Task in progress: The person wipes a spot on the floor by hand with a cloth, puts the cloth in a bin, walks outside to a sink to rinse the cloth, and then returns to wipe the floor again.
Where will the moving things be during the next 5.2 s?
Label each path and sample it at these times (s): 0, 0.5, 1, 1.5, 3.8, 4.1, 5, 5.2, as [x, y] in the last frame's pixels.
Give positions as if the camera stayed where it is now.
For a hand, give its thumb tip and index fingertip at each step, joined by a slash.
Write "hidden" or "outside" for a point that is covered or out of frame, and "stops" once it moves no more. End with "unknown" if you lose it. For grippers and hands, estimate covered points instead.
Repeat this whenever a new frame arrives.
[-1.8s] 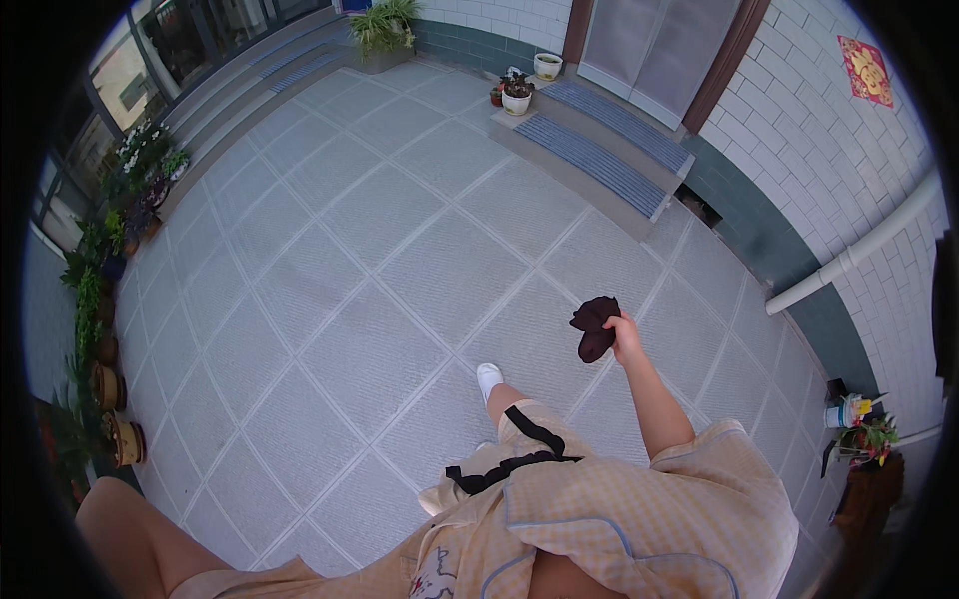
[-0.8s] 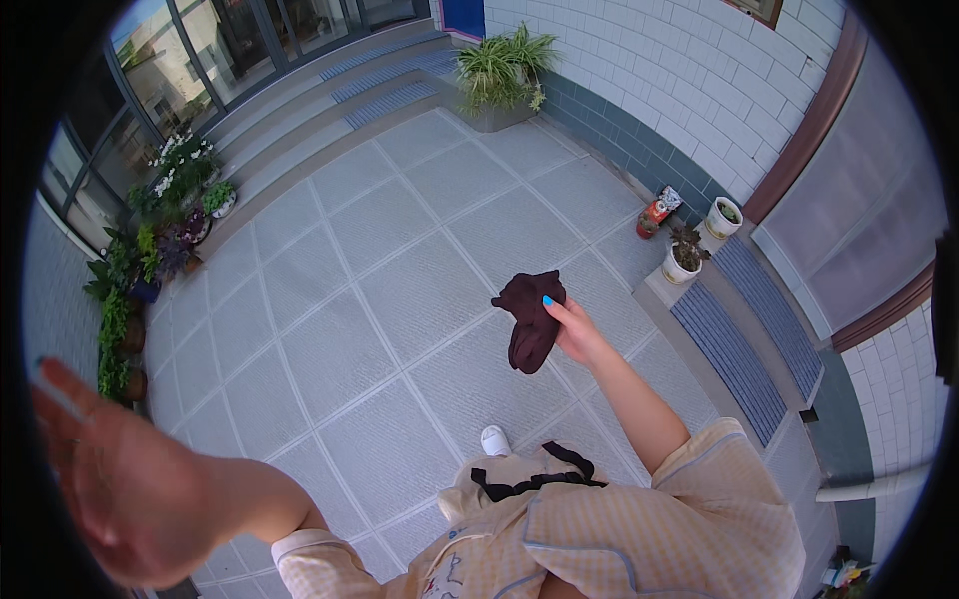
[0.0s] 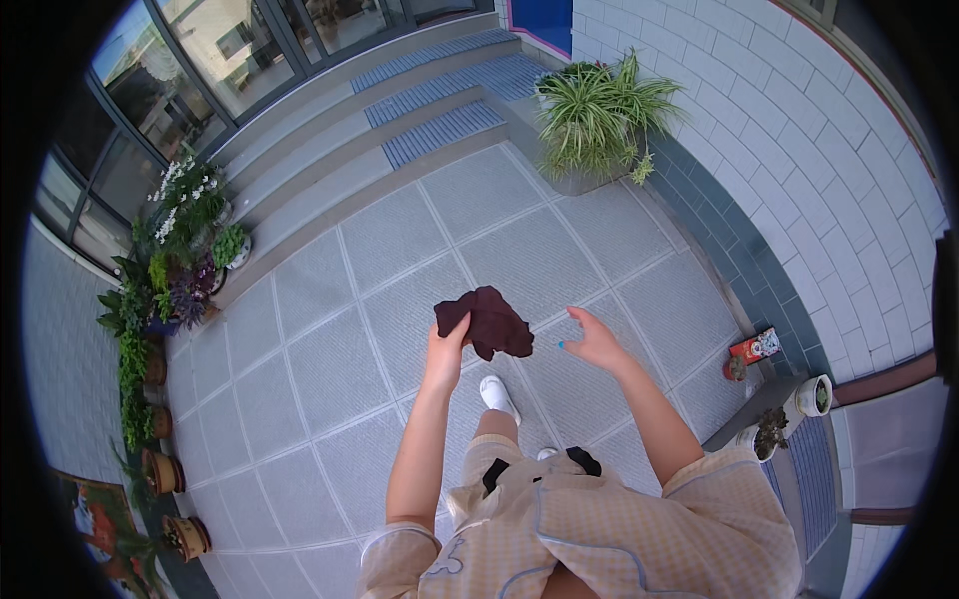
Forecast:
dark brown cloth: [487, 322] [451, 162] [453, 81] [445, 46] outside outside outside outside
mesh screen door curtain: [442, 9] [442, 9] [442, 9] [442, 9] outside outside hidden hidden
left hand: [456, 313]/[464, 306] [423, 152]/[454, 167] [433, 76]/[435, 80] [427, 49]/[425, 51] outside outside outside outside
right hand: [556, 340]/[560, 322] [449, 152]/[445, 153] [473, 75]/[473, 78] [462, 36]/[461, 40] outside outside outside outside

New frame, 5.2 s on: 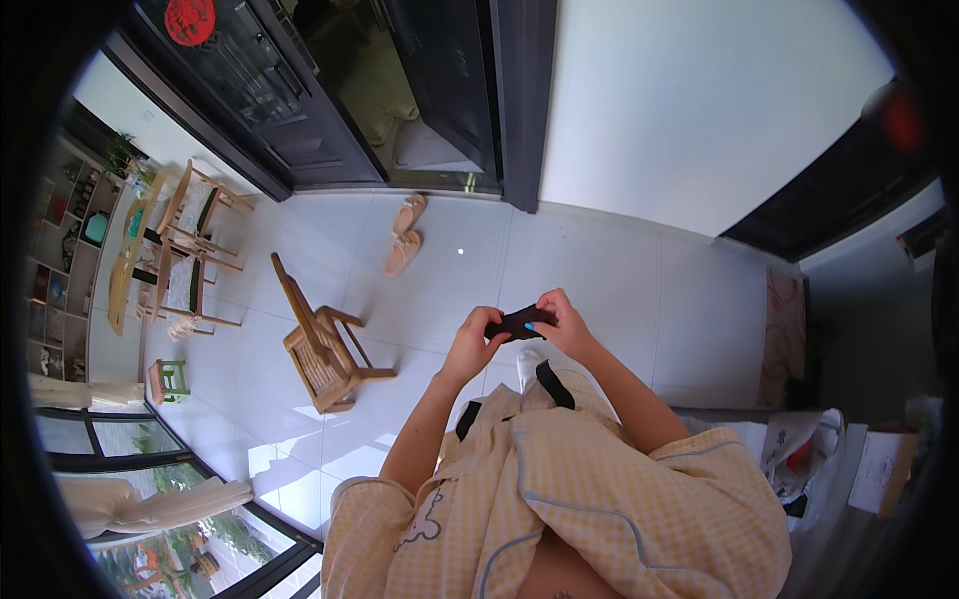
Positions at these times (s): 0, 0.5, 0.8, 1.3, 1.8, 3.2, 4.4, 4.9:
dark brown cloth: [518, 323] [440, 211] [411, 145] [390, 120] [384, 90] [390, 50] [410, 15] [389, 22]
dark metal door with glass panel: [448, 79] [448, 79] [448, 79] [476, 25] [493, 34] outside [448, 1] [370, 7]
left hand: [504, 336]/[493, 322] [427, 211]/[420, 202] [408, 161]/[409, 153] [385, 120]/[386, 123] [381, 88]/[378, 95] [389, 49]/[390, 52] [422, 11]/[432, 10] [391, 24]/[393, 28]
right hand: [531, 323]/[536, 306] [454, 198]/[445, 192] [423, 131]/[415, 127] [420, 64]/[415, 57] [450, 47]/[444, 38] outside outside [358, 26]/[364, 23]

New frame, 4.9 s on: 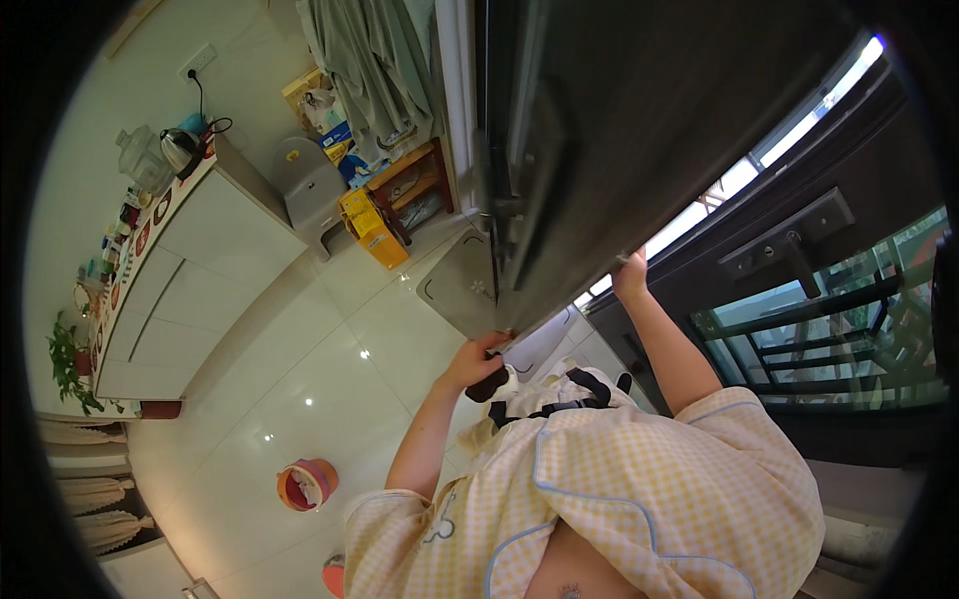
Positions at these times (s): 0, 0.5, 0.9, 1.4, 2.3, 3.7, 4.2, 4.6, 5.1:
dark brown cloth: [487, 380] [550, 362] [570, 335] [536, 371] [388, 552] [286, 587] [268, 574] [264, 564] [233, 536]
dark metal door with glass panel: [614, 150] [648, 191] [573, 179] stops
left hand: [496, 357]/[503, 336] [569, 347]/[589, 320] [573, 329]/[570, 309] [523, 369]/[509, 356] [374, 561]/[372, 551] [286, 595]/[287, 588] [265, 582]/[268, 577] [262, 572]/[264, 566] [229, 541]/[231, 535]
right hand: [615, 248]/[604, 242] [673, 270]/[668, 264] [586, 352]/[578, 336] [540, 366]/[523, 361] [373, 543]/[378, 546] [284, 587]/[281, 580] [267, 571]/[265, 566] [261, 563]/[260, 556] [227, 533]/[230, 527]

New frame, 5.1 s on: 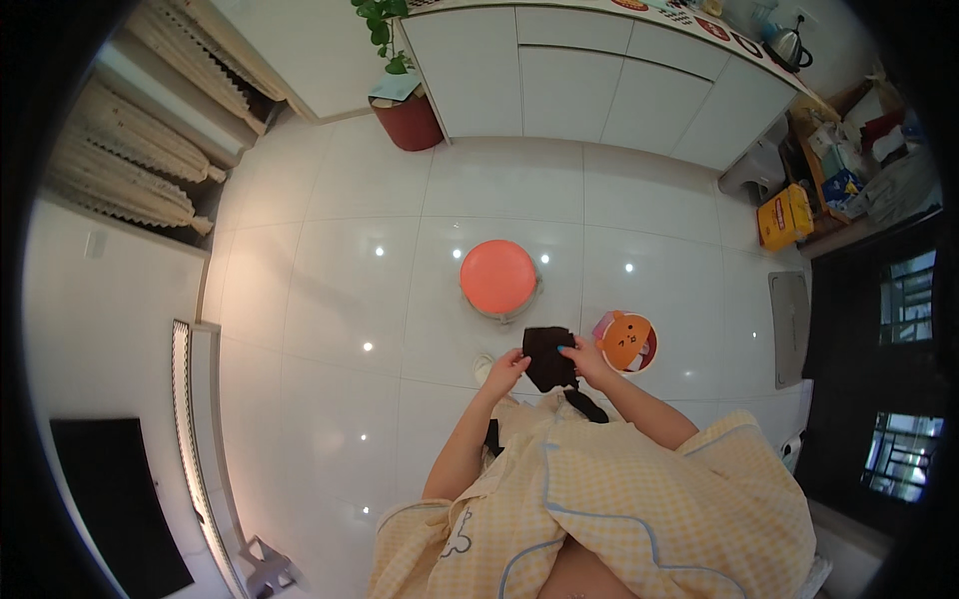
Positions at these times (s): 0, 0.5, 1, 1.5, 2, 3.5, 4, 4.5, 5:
dark brown cloth: [548, 356] [540, 241] [547, 188] [535, 168] [536, 185] [544, 164] [541, 185] [504, 175] [563, 181]
rolling stool with round coral seat: [498, 277] [498, 277] [477, 306] [484, 349] [498, 322] [511, 265] stops
left hand: [523, 358]/[525, 352] [471, 288]/[470, 291] [458, 211]/[459, 210] [486, 258]/[488, 256] [494, 273]/[497, 269] [490, 211]/[492, 211] stops
right hand: [557, 349]/[556, 342] [550, 235]/[552, 232] [551, 186]/[555, 188] [539, 161]/[545, 161] [538, 170]/[541, 167] [529, 161]/[540, 151] [536, 193]/[535, 179] [491, 179]/[495, 165] [558, 182]/[564, 170]

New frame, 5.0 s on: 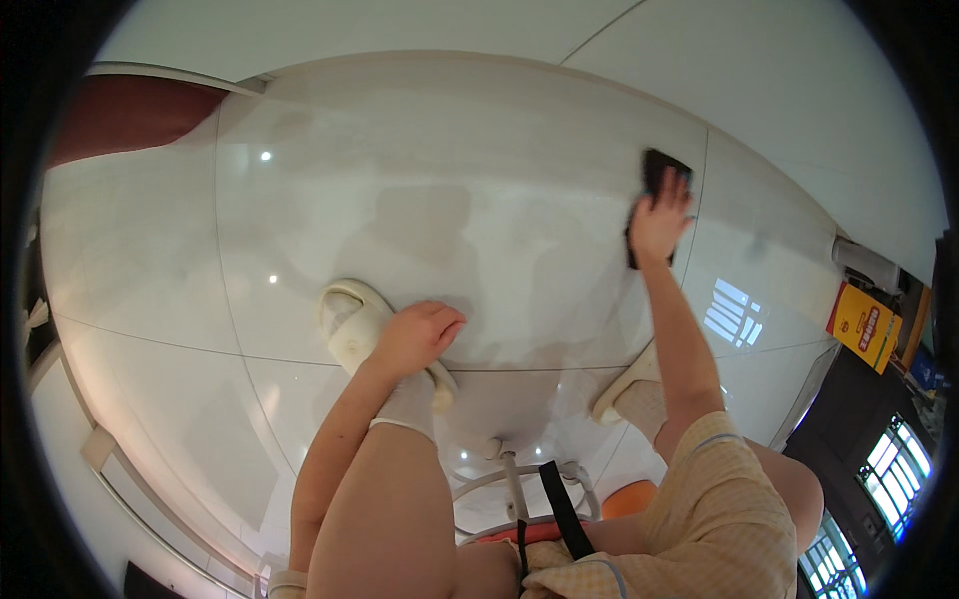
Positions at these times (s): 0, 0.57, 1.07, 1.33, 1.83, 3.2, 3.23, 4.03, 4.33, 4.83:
dark brown cloth: [659, 202] [407, 145] [689, 219] [624, 175] [549, 191] [695, 168] [684, 162] [700, 234] [672, 232] [465, 204]
left hand: [453, 325]/[455, 321] [451, 318]/[453, 313] [453, 318]/[454, 314] [452, 318]/[452, 316] [445, 318]/[448, 312] [448, 319]/[449, 316] [448, 320]/[449, 317] [459, 315]/[459, 312] [465, 308]/[464, 306] [442, 293]/[444, 293]
right hand: [643, 196]/[669, 170] [382, 160]/[374, 121] [686, 199]/[712, 189] [600, 165]/[624, 138] [555, 195]/[577, 155] [677, 157]/[701, 139] [662, 155]/[687, 134] [695, 234]/[717, 211] [646, 232]/[673, 206] [477, 220]/[472, 184]

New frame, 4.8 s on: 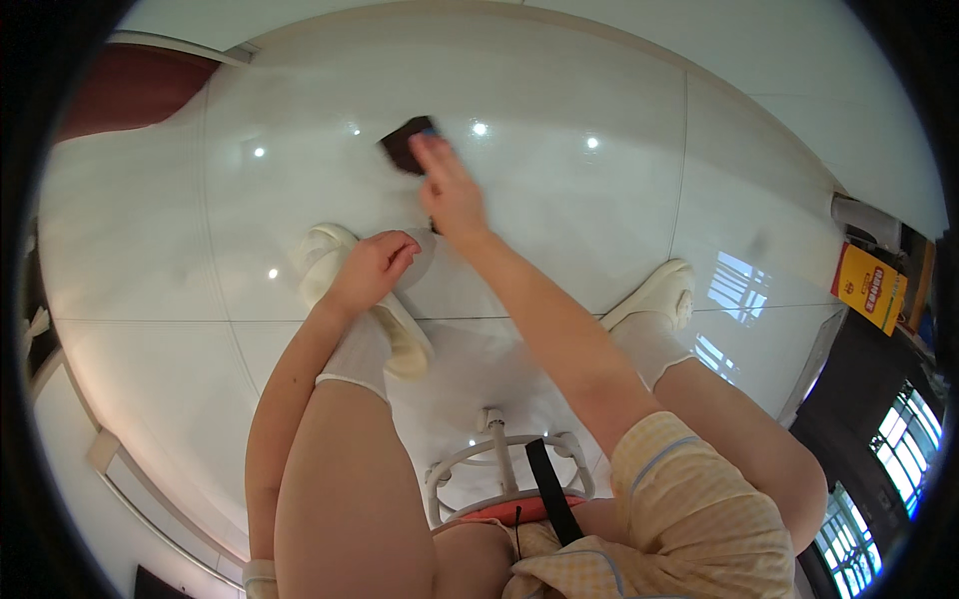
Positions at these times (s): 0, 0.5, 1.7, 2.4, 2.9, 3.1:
dark brown cloth: [420, 159] [640, 164] [446, 72] [479, 99] [333, 82] [286, 89]
left hand: [404, 251]/[407, 252] [406, 274]/[410, 274] [215, 566]/[210, 586] [326, 281]/[329, 277] [328, 290]/[328, 284] [327, 292]/[327, 286]
right hand: [434, 175]/[423, 137] [623, 153]/[649, 136] [433, 88]/[438, 50] [454, 96]/[472, 57] [328, 88]/[307, 62] [286, 104]/[263, 90]

